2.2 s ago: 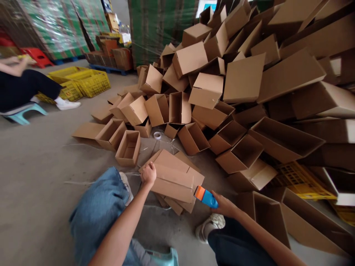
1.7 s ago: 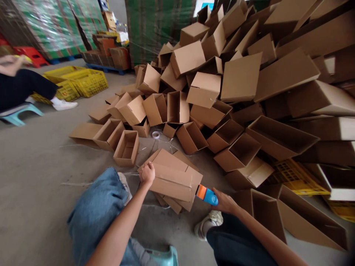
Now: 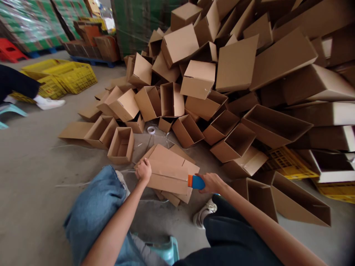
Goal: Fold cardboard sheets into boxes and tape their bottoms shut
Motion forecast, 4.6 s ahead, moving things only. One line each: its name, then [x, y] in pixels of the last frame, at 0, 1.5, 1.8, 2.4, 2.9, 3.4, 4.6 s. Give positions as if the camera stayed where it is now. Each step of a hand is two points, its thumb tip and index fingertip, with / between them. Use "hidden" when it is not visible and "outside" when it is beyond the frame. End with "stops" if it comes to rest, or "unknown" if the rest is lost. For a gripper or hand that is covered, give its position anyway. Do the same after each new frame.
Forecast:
blue and orange tape dispenser: [196, 182] [194, 182] [192, 189] [190, 165] [183, 161] stops
left hand: [145, 159]/[144, 164] [146, 159]/[145, 163] [145, 160]/[145, 164] [145, 160]/[145, 164] [147, 159]/[146, 164] [153, 158]/[145, 161] [158, 172]/[144, 156]
right hand: [200, 190]/[196, 175] [197, 189]/[193, 177] [192, 196]/[188, 187] [189, 166]/[191, 161] [186, 173]/[187, 179] [177, 175]/[185, 177] [175, 176]/[187, 175]

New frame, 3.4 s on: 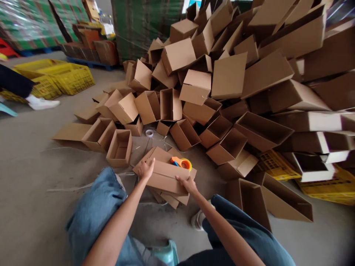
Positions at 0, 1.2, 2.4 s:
left hand: [154, 159]/[146, 163] [159, 173]/[145, 157] [155, 170]/[151, 165]

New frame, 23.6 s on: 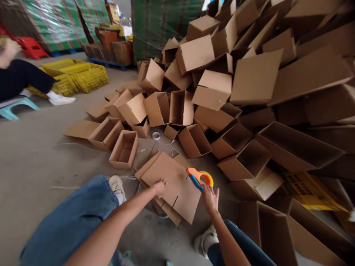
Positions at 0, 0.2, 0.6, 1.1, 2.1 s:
blue and orange tape dispenser: [200, 179] [220, 173] [227, 181] [214, 183] [194, 198]
flat cardboard sheet: [172, 185] [178, 181] [178, 182] [165, 188] [156, 211]
left hand: [160, 197]/[166, 187] [169, 189]/[168, 187] [167, 180]/[167, 184] [168, 173]/[159, 181] [153, 195]/[150, 201]
right hand: [205, 190]/[200, 184] [222, 186]/[220, 180] [225, 190]/[224, 185] [209, 192]/[208, 187] [166, 196]/[165, 194]

